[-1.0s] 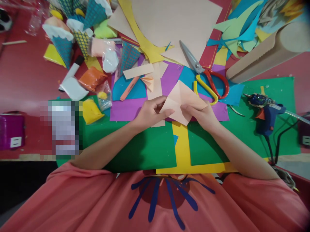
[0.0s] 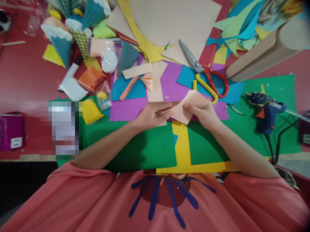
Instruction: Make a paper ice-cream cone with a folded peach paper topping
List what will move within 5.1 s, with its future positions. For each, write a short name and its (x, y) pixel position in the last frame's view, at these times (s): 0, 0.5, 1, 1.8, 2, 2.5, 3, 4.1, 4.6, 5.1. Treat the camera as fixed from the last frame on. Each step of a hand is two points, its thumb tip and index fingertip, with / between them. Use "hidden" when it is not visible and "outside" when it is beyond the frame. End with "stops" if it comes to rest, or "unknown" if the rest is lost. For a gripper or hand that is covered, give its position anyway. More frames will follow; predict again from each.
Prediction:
peach paper square being folded: (186, 106) (187, 112) (188, 113) (191, 108) (194, 107) (190, 110) (187, 105) (185, 101) (181, 100) (182, 101)
left hand: (174, 112)/(180, 107) (168, 114)/(184, 109) (175, 114)/(181, 113) (174, 112)/(178, 112) (173, 112)/(177, 114) (174, 114)/(180, 114) (174, 112)/(180, 110) (176, 110)/(180, 99) (174, 102)/(175, 97) (176, 106)/(177, 97)
right hand: (182, 105)/(185, 107) (184, 104)/(184, 106) (181, 109)/(181, 107) (188, 99)/(185, 101) (191, 97)/(191, 99) (185, 106)/(184, 103) (183, 106)/(181, 102) (180, 100)/(185, 96) (176, 100)/(181, 94) (177, 100)/(181, 94)

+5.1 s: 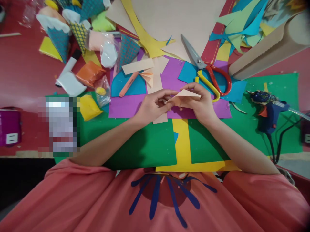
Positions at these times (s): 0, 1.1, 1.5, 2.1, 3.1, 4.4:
peach paper square being folded: (183, 98) (184, 100) (184, 102) (185, 104) (185, 106) (177, 101)
left hand: (177, 103)/(178, 94) (174, 103)/(179, 95) (173, 105)/(179, 97) (171, 109)/(181, 97) (170, 100)/(172, 102) (170, 103)/(174, 99)
right hand: (179, 97)/(182, 91) (177, 103)/(178, 93) (177, 102)/(180, 95) (179, 101)/(184, 92) (187, 102)/(178, 99) (184, 101)/(182, 99)

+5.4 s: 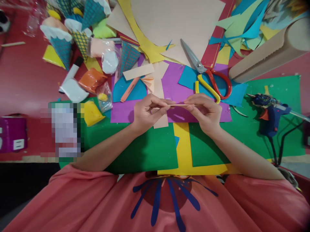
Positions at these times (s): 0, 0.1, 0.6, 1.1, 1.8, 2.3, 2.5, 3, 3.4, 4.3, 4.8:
peach paper square being folded: (177, 105) (177, 106) (180, 112) (180, 107) (184, 106) (185, 108) (184, 109) (186, 115) (186, 116) (185, 117) (183, 117)
left hand: (169, 108)/(167, 107) (169, 108)/(167, 106) (173, 108)/(172, 113) (174, 110)/(175, 106) (173, 111)/(174, 111) (175, 113)/(175, 113) (175, 116)/(177, 114) (176, 119)/(178, 118) (176, 121)/(177, 121) (174, 120)/(179, 118) (171, 117)/(176, 117)
right hand: (186, 107)/(184, 105) (186, 107)/(184, 106) (185, 107)/(183, 109) (182, 109)/(180, 107) (183, 113)/(184, 91) (180, 113)/(181, 93) (179, 114)/(180, 93) (177, 117)/(179, 94) (175, 119)/(176, 97) (180, 112)/(181, 107) (185, 105)/(186, 104)

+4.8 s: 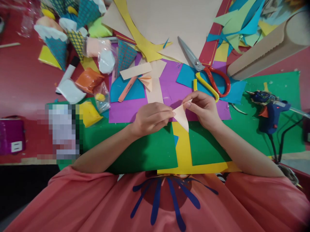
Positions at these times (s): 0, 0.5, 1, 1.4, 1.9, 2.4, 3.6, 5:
peach paper square being folded: (181, 115) (177, 102) (177, 102) (178, 103) (176, 105) (174, 111) (173, 113) (174, 115)
left hand: (169, 116)/(174, 116) (164, 105)/(170, 104) (168, 109)/(170, 108) (168, 109)/(170, 110) (169, 106)/(168, 106) (167, 106)/(169, 102) (171, 107)/(166, 114) (178, 109)/(170, 122)
right hand: (183, 103)/(184, 102) (186, 106)/(182, 99) (182, 111)/(178, 108) (182, 109)/(179, 108) (181, 105)/(184, 107) (181, 105)/(187, 98) (180, 106)/(184, 100) (176, 113)/(178, 119)

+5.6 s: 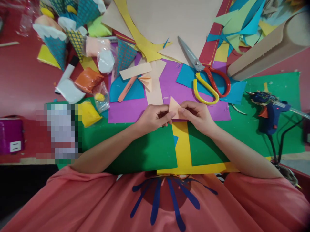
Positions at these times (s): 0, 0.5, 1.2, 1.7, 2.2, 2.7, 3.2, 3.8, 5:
peach paper square being folded: (175, 109) (177, 107) (175, 106) (175, 115) (172, 113) (173, 109) (172, 110) (170, 115) (170, 118)
left hand: (180, 114)/(169, 120) (177, 107)/(168, 113) (170, 105)/(168, 105) (171, 108)/(172, 102) (172, 109)/(172, 100) (173, 117)/(172, 115) (172, 117)/(172, 116) (171, 113)/(168, 116) (166, 110)/(166, 116)
right hand: (177, 109)/(181, 117) (177, 110)/(183, 119) (185, 104)/(180, 92) (172, 125)/(182, 122) (175, 113)/(183, 119) (175, 109)/(182, 117) (174, 112)/(184, 119) (173, 115)/(182, 123) (173, 118)/(182, 125)

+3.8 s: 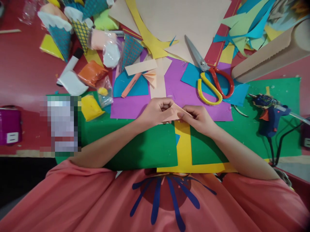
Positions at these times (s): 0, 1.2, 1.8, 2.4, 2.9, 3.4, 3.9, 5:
peach paper square being folded: (174, 113) (173, 116) (177, 109) (183, 119) (180, 113) (179, 108) (177, 110) (178, 115)
left hand: (175, 111)/(171, 114) (170, 108)/(170, 114) (176, 108)/(172, 113) (177, 118)/(168, 123) (183, 114)/(184, 104) (179, 105)/(180, 106) (179, 111)/(181, 106) (178, 115)/(187, 108)
right hand: (177, 113)/(185, 122) (177, 116)/(185, 124) (181, 110)/(188, 119) (183, 111)/(184, 116) (187, 103)/(188, 108) (189, 102)/(188, 107) (187, 104)/(186, 108) (186, 107)/(185, 110)

